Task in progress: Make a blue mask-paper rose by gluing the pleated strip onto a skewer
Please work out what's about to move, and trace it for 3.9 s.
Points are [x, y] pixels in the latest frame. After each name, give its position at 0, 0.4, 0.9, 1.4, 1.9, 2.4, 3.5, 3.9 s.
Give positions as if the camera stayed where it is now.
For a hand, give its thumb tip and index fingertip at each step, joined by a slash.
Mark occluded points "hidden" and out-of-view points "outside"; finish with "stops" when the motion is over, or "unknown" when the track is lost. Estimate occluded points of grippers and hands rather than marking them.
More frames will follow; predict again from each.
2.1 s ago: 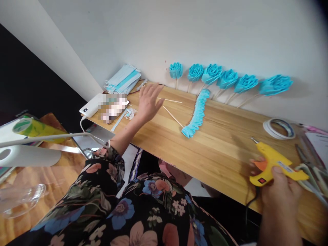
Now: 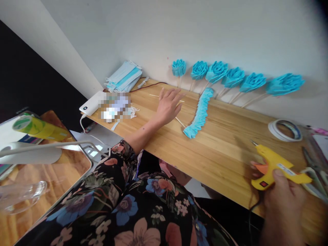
left hand: [179, 103]/[185, 95] [177, 103]/[183, 97] [144, 93]/[145, 80] [123, 111]/[115, 97] stops
right hand: [269, 171]/[265, 166] [269, 169]/[263, 166] [267, 168]/[263, 164] [263, 164]/[258, 162] [264, 163]/[258, 163] [268, 165]/[255, 164] [267, 166]/[255, 165] [266, 167]/[257, 165]

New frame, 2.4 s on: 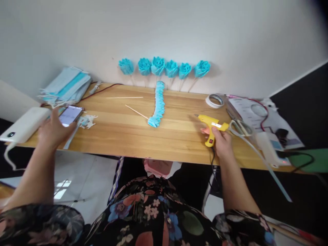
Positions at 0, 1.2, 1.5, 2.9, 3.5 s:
yellow hot glue gun: [212, 126] [214, 131] [207, 131] [214, 102] [217, 100]
left hand: [78, 121]/[58, 108] [78, 121]/[59, 109] [76, 123]/[57, 108] [185, 139]/[185, 138] [187, 138]/[185, 134]
right hand: [210, 127]/[205, 130] [210, 128]/[205, 130] [210, 129]/[206, 130] [211, 102]/[204, 107] [217, 102]/[209, 109]

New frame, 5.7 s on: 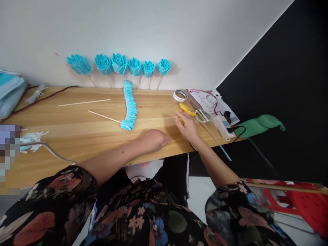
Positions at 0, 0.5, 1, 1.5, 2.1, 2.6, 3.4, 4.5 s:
yellow hot glue gun: [186, 111] [177, 109] stops
right hand: [178, 119]/[174, 112] [173, 115]/[170, 109] [168, 102]/[160, 99] [172, 103]/[162, 102] [170, 101]/[164, 101] [171, 101]/[164, 102] [169, 99]/[162, 100] [172, 101]/[167, 101]

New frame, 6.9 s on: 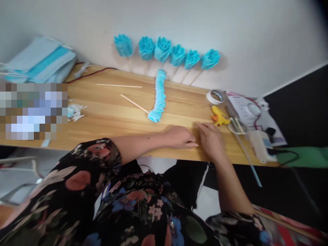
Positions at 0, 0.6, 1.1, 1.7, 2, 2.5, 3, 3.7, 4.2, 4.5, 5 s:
right hand: [204, 130]/[197, 124] [201, 122]/[191, 116] [201, 123]/[192, 118] [222, 120]/[213, 116] [261, 115]/[255, 112] [206, 117]/[196, 112] [198, 110]/[186, 106] [194, 116]/[193, 107] [191, 116]/[190, 110] stops

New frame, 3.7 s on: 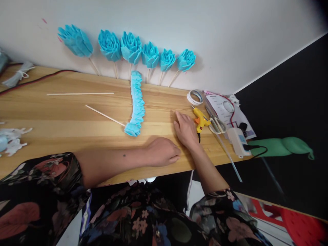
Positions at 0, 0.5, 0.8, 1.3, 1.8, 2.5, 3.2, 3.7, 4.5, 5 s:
yellow hot glue gun: [201, 119] [201, 119] [201, 119] [201, 119] [201, 119] [201, 119] [201, 119] [199, 119] [213, 120] [212, 114]
left hand: [177, 156]/[171, 158] [177, 156]/[171, 158] [177, 156]/[172, 158] [177, 156]/[171, 158] [178, 157]/[172, 159] [179, 155]/[170, 156] [131, 55]/[128, 44] [128, 94]/[118, 61] [111, 81]/[115, 65] [153, 108]/[156, 102]
right hand: [175, 121]/[173, 111] [172, 122]/[171, 114] [173, 122]/[170, 114] [173, 121]/[171, 114] [175, 120]/[177, 108] [174, 119]/[181, 105] [200, 123]/[208, 118] [197, 123]/[207, 117] [210, 126]/[210, 128] [210, 117]/[195, 117]

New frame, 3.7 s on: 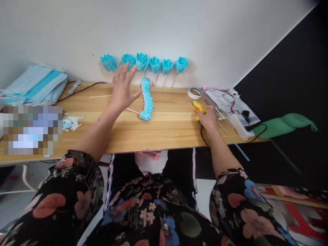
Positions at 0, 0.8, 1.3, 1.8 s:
yellow hot glue gun: [200, 109] [210, 105] [197, 89] [174, 97]
left hand: [143, 88]/[136, 69] [132, 81]/[133, 73] [159, 90]/[161, 88] [164, 100]/[164, 102]
right hand: [199, 113]/[207, 107] [208, 111]/[209, 113] [196, 90]/[189, 96] [173, 100]/[166, 108]

